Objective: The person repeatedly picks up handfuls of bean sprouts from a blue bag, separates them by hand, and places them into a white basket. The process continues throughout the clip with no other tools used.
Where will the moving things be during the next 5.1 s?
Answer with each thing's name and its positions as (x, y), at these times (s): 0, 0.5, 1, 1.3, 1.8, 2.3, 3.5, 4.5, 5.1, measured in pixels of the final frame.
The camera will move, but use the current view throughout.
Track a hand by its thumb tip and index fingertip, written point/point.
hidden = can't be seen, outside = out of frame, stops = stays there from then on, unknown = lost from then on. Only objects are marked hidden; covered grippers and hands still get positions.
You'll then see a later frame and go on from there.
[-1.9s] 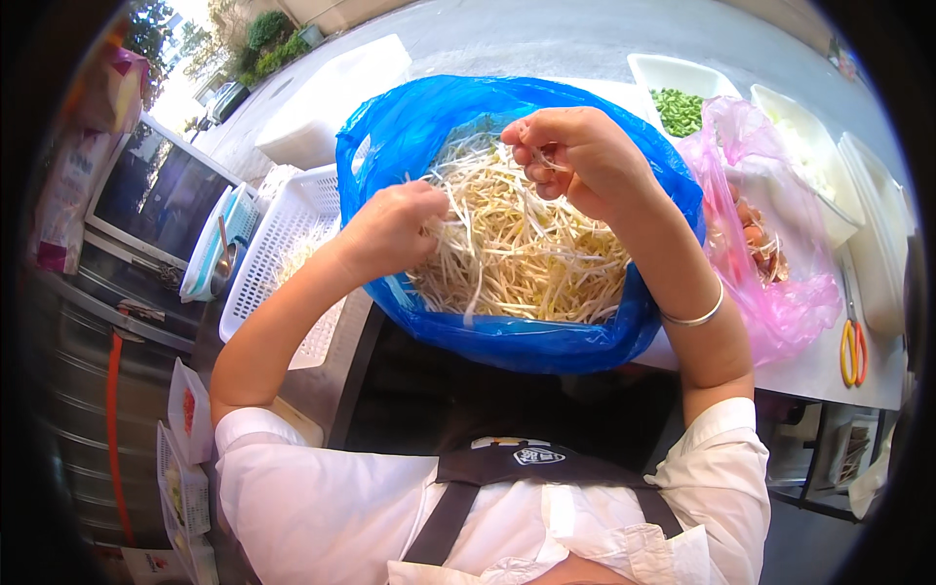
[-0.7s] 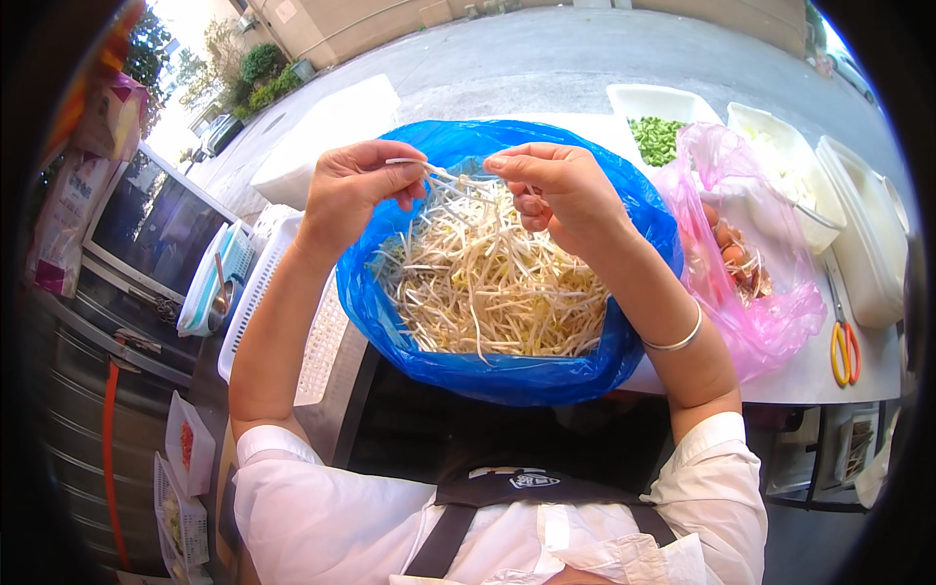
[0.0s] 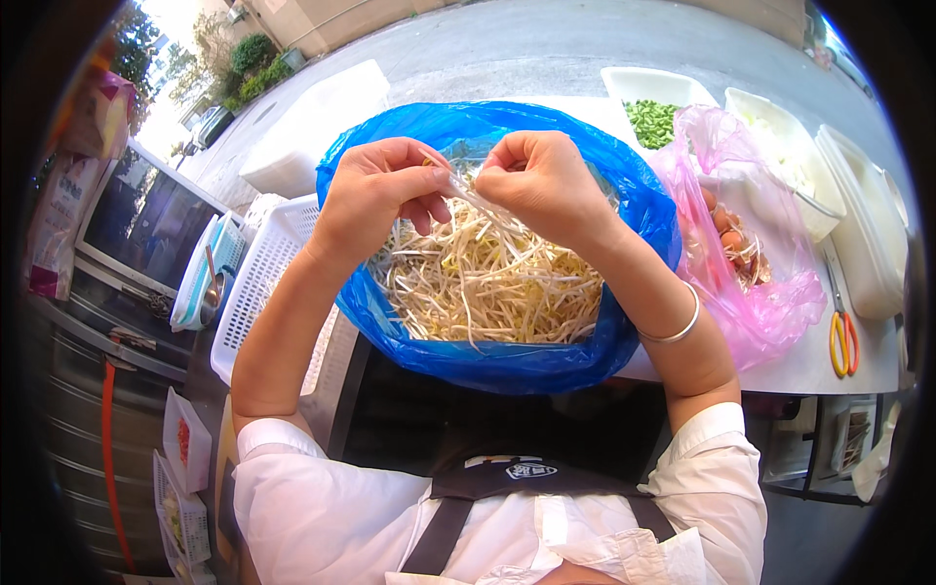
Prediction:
small bunch of bean sprouts: (462, 187) (432, 175) (415, 163) (259, 177) hidden hidden hidden hidden hidden
small bunch of bean sprouts: hidden hidden hidden hidden hidden hidden (429, 154) (450, 166) (473, 195)
bunch of bean sprout root trimmings: (531, 172) (535, 170) (537, 160) (538, 160) (536, 164) (536, 166) (524, 191) (536, 174) (531, 176)
left hand: (440, 168)/(445, 171) (401, 154)/(411, 156) (375, 148)/(387, 151) (228, 168)/(242, 162) (251, 211)/(253, 217) (504, 278)/(528, 219) (408, 145)/(415, 139) (433, 169)/(445, 146) (472, 194)/(489, 156)
right hand: (479, 179)/(489, 184) (516, 148)/(507, 135) (508, 133)/(512, 136) (511, 132)/(504, 134) (512, 136)/(505, 139) (508, 133)/(502, 135) (479, 156)/(487, 182) (503, 142)/(503, 154) (474, 184)/(478, 179)

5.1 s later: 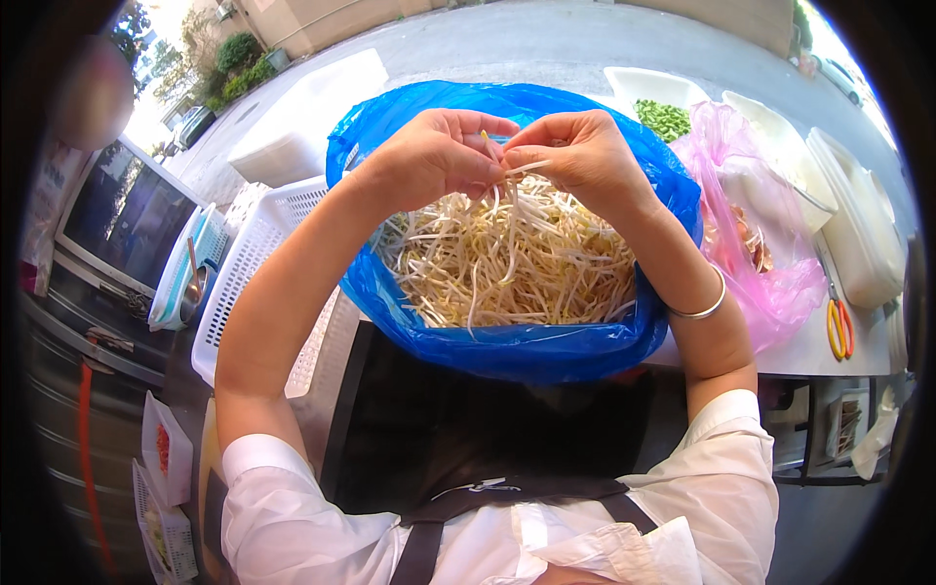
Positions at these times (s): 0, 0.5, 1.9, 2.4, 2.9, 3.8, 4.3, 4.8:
small bunch of bean sprouts: (503, 170) (486, 169) (509, 71) (524, 85) (484, 83) hidden hidden hidden
bunch of bean sprout root trimmings: (563, 154) (559, 156) hidden hidden (563, 143) (574, 151) (585, 144) (569, 154)
left hand: (505, 167)/(516, 134) (493, 150)/(494, 122) (478, 74)/(472, 69) (501, 78)/(490, 67) (452, 79)/(445, 67) (451, 233)/(470, 174) (484, 140)/(484, 138) (482, 115)/(491, 111)
right hand: (509, 156)/(509, 154) (536, 139)/(535, 142) (537, 116)/(532, 121) (537, 110)/(533, 115) (551, 121)/(555, 129) (565, 121)/(574, 127) (566, 111)/(577, 117) (536, 127)/(529, 115)

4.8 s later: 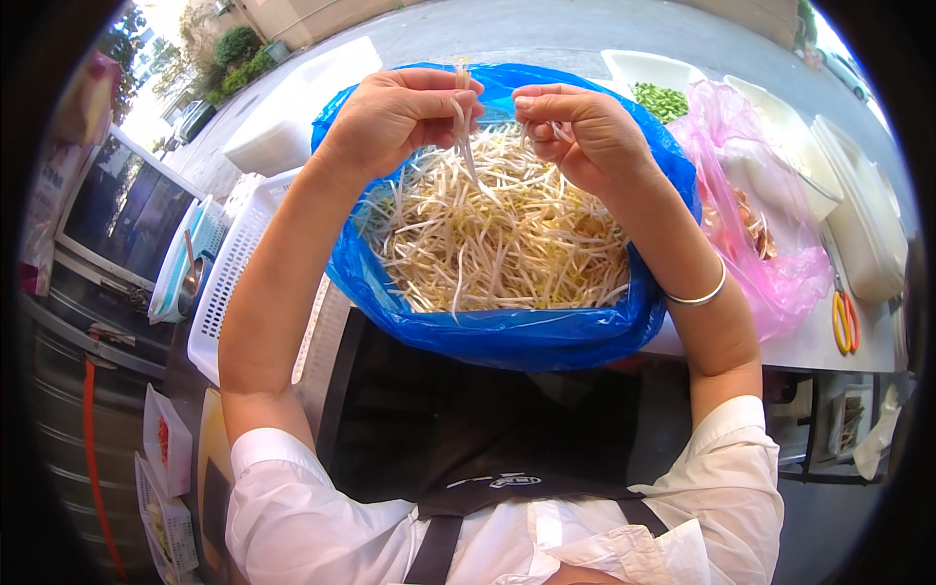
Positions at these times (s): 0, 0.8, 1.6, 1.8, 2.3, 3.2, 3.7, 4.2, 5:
small bunch of bean sprouts: (464, 124) (485, 162) (477, 93) (472, 92) (463, 99) hidden hidden hidden hidden
small bunch of bean sprouts: hidden hidden hidden hidden hidden hidden (489, 82) (501, 105) (485, 154)
bunch of bean sprout root trimmings: (557, 132) hidden (522, 165) (532, 159) (532, 158) (540, 143) (571, 111) hidden hidden
left hand: (464, 94)/(476, 90) (490, 153)/(486, 155) (475, 64)/(471, 63) (468, 65)/(468, 66) (439, 67)/(444, 66) (450, 213)/(488, 154) (481, 75)/(494, 65) (496, 111)/(507, 106) (477, 155)/(492, 148)
right hand: (521, 104)/(515, 93) (502, 148)/(509, 142) (493, 135)/(495, 152) (501, 130)/(495, 150) (523, 136)/(505, 146) (529, 114)/(505, 129) (565, 84)/(544, 86) (540, 80)/(535, 84) (533, 128)/(536, 146)

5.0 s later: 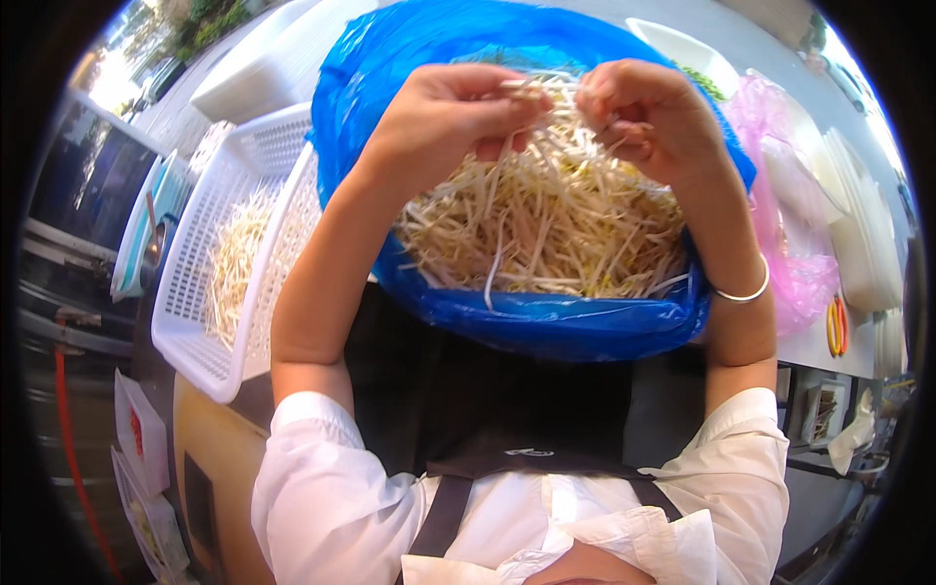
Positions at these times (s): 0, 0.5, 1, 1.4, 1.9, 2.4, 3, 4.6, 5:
small bunch of bean sprouts: (535, 105) (501, 75) (528, 91) (468, 32) (484, 2) outside (498, 3) hidden hidden
bunch of bean sprout root trimmings: hidden (618, 106) (614, 103) (611, 101) (597, 108) (598, 102) (588, 102) (615, 104) (617, 100)
left hand: (529, 104)/(542, 99) (476, 60)/(501, 57) (512, 86)/(528, 88) (434, 20)/(456, 14) outside outside outside (421, 145)/(440, 85) (451, 121)/(475, 107)
right hand: (604, 86)/(605, 107) (606, 64)/(581, 60) (579, 95)/(568, 112) (609, 67)/(587, 63) (578, 59)/(559, 75) (580, 68)/(560, 73) (594, 60)/(577, 61) (583, 61)/(599, 88) (592, 54)/(607, 78)

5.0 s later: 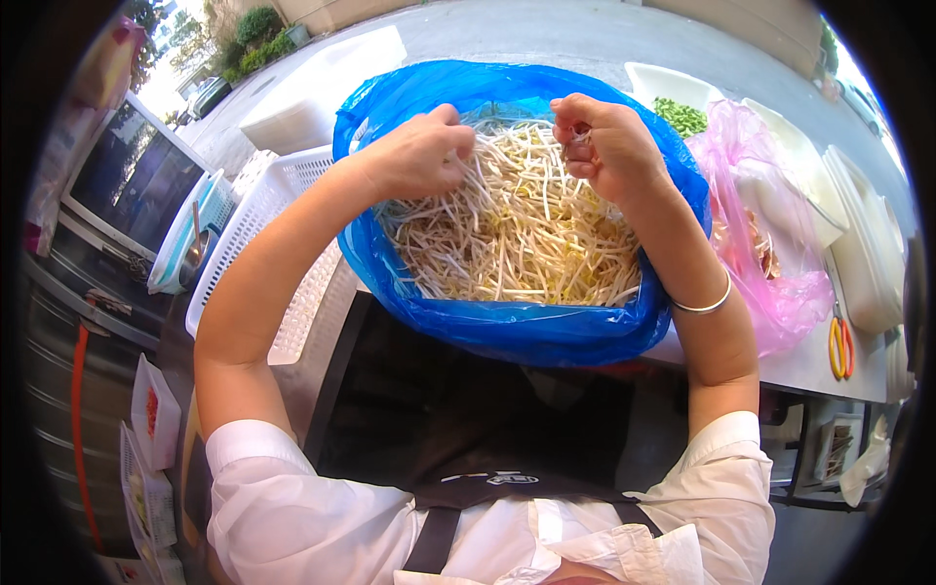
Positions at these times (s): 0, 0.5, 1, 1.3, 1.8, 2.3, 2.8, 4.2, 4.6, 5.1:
small bunch of bean sprouts: (467, 164) (448, 119) (486, 145) (483, 139) (498, 148) (486, 139) (492, 137) (239, 198) hidden hidden
bunch of bean sprout root trimmings: (579, 139) (569, 145) hidden hidden hidden (564, 154) (553, 164) (573, 156) (599, 142) (641, 129)
left hand: (450, 165)/(472, 152) (446, 100)/(456, 96) (477, 139)/(499, 134) (482, 126)/(493, 123) (501, 140)/(508, 137) (487, 130)/(493, 126) (500, 124)/(504, 121) (228, 183)/(239, 169) (404, 170)/(427, 149) (527, 220)/(539, 206)
right hand: (556, 102)/(570, 121) (538, 119)/(530, 116) (524, 121)/(516, 122) (530, 114)/(528, 119) (524, 137)/(525, 144) (536, 121)/(521, 143) (530, 139)/(521, 159) (552, 126)/(544, 139) (583, 114)/(575, 122) (630, 91)/(620, 94)

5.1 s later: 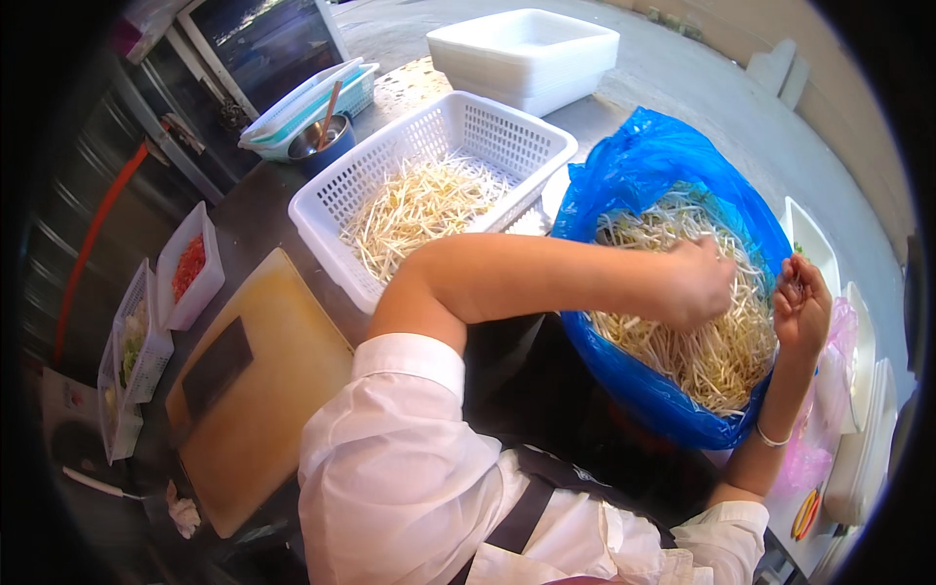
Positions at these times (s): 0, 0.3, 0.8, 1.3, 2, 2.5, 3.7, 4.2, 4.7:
small bunch of bean sprouts: hidden (715, 213) (752, 226) (739, 241) (733, 224) (750, 242) (763, 223) (759, 229) (698, 153)
bunch of bean sprout root trimmings: (791, 290) (775, 283) hidden hidden (760, 272) hidden (758, 289) (755, 280) (797, 293)
left hand: (691, 310)/(700, 301) (703, 222)/(703, 221) (730, 232)/(736, 226) (712, 241)/(721, 237) (728, 211)/(733, 209) (748, 262)/(739, 254) (765, 201)/(761, 213) (758, 213)/(755, 219) (692, 125)/(693, 133)
right hand: (802, 258)/(794, 254) (780, 258)/(769, 253) (774, 250)/(768, 240) (774, 245)/(767, 247) (773, 240)/(773, 257) (759, 249)/(752, 266) (753, 265)/(745, 254) (758, 256)/(755, 257) (809, 283)/(803, 266)

